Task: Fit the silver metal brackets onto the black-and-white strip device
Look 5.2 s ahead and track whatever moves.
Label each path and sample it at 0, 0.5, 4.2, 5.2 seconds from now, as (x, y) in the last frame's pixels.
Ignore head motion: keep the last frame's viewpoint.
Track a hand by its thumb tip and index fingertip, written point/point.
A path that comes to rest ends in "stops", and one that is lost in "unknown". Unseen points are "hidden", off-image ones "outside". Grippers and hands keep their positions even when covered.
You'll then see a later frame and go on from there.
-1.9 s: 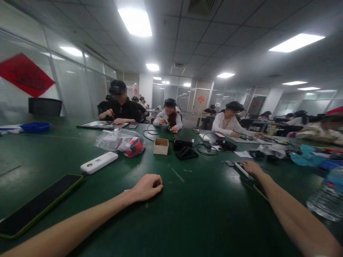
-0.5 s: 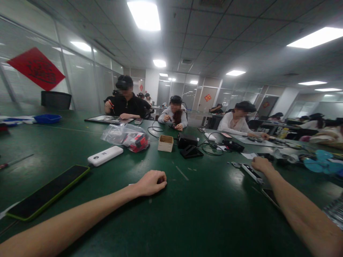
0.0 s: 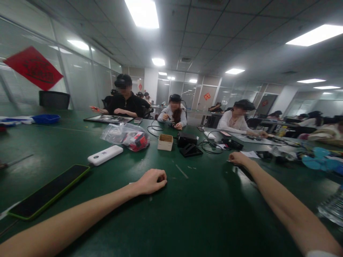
right hand: (233, 162)/(231, 161) (240, 163)/(247, 166) unknown

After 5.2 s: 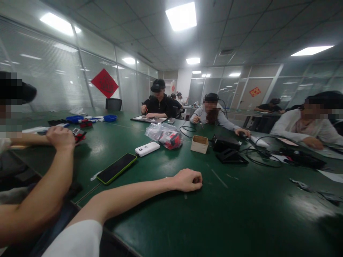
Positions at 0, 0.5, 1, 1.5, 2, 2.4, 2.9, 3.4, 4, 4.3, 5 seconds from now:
black-and-white strip device: hidden hidden (241, 212) (224, 211) (218, 204) stops

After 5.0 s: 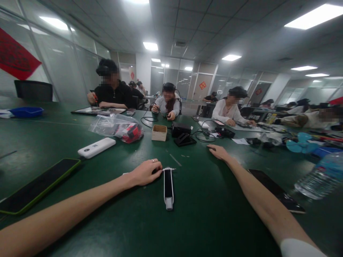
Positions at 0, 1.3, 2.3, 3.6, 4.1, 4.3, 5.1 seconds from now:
right hand: (211, 149)/(208, 146) (198, 158)/(200, 152) (208, 147)/(212, 147) (221, 141)/(218, 143) (226, 141)/(220, 144) (223, 140)/(217, 145) (211, 144)/(211, 145)

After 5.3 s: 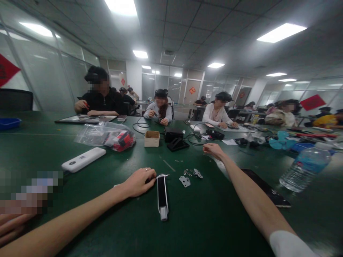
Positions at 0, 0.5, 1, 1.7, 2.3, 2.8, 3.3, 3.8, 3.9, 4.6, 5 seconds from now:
right hand: (203, 145)/(203, 147) (205, 154)/(207, 152) unknown

